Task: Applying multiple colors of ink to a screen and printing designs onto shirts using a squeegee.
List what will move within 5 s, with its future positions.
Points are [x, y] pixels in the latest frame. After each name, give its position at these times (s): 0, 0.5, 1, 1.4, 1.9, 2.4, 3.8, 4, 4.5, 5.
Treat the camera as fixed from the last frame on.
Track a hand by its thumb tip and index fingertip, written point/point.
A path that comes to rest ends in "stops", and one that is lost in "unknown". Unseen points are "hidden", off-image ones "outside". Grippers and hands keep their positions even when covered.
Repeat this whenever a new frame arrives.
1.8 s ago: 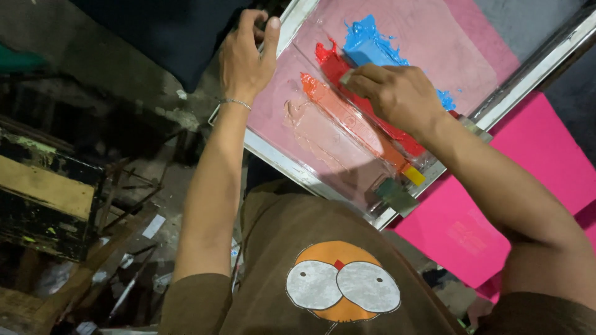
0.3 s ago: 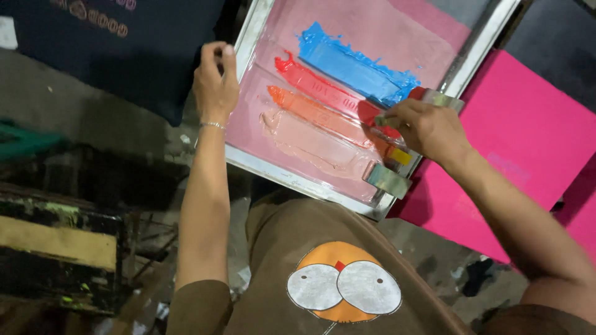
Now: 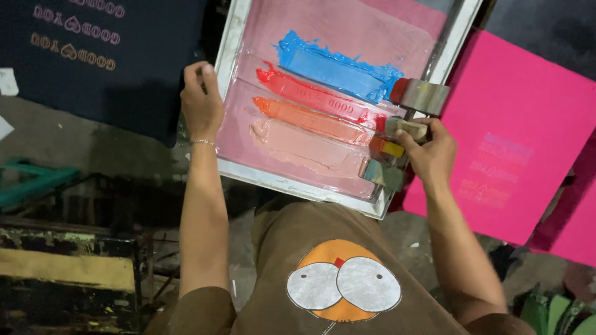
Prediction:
aluminium screen printing frame: [343, 70] [341, 62] [339, 52] [330, 48] [340, 49] [339, 51] [335, 54] [338, 47] [341, 50] [343, 57]
wide squeegee with red blade: [420, 95] [420, 95] [383, 65] [284, 55] [330, 74] [379, 87] [379, 86] [344, 60] [304, 63] [348, 80]
right hand: [400, 134]/[411, 124] [418, 114]/[451, 108] [379, 69]/[389, 62] [279, 51]/[286, 51] [342, 60]/[322, 72] [399, 72]/[370, 83] [394, 72]/[369, 82] [337, 66]/[346, 59] [316, 56]/[309, 63] [358, 72]/[355, 80]

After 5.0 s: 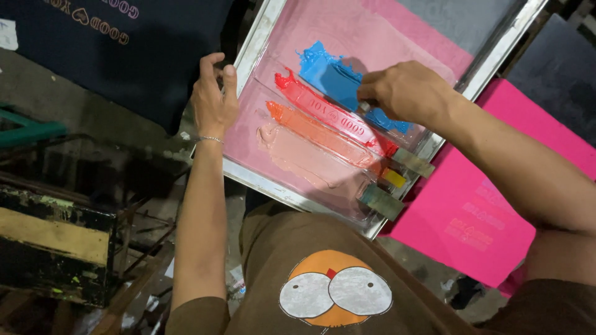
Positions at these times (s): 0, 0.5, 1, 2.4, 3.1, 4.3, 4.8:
aluminium screen printing frame: [368, 82] [370, 88] [362, 81] [300, 43] [308, 39] [297, 36] [318, 57]
wide squeegee with red blade: [367, 105] [408, 104] [444, 107] [388, 81] [383, 79] [264, 21] [253, 28]
left hand: [228, 68]/[223, 58] [226, 68]/[224, 64] [224, 78]/[225, 89] [149, 54]/[152, 63] [168, 38]/[165, 54] [180, 33]/[172, 47] [183, 32]/[176, 41]
right hand: [379, 99]/[375, 106] [410, 112]/[410, 99] [450, 108]/[454, 102] [395, 77]/[394, 76] [386, 75]/[391, 75] [254, 42]/[254, 39] [259, 43]/[254, 38]

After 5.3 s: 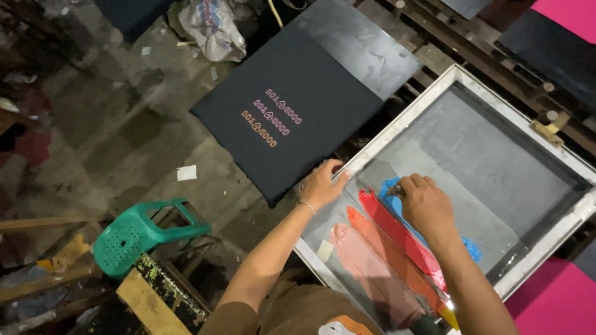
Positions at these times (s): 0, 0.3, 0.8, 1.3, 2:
wide squeegee with red blade: [397, 190] [398, 195] [397, 191] [405, 210] [461, 260]
left hand: [347, 175]/[341, 168] [357, 180]/[364, 171] [363, 184]/[366, 182] [359, 182]/[365, 180] [360, 178]/[369, 170]
right hand: [407, 200]/[404, 192] [407, 202]/[406, 194] [406, 199]/[403, 193] [418, 209]/[409, 218] [476, 260]/[458, 260]

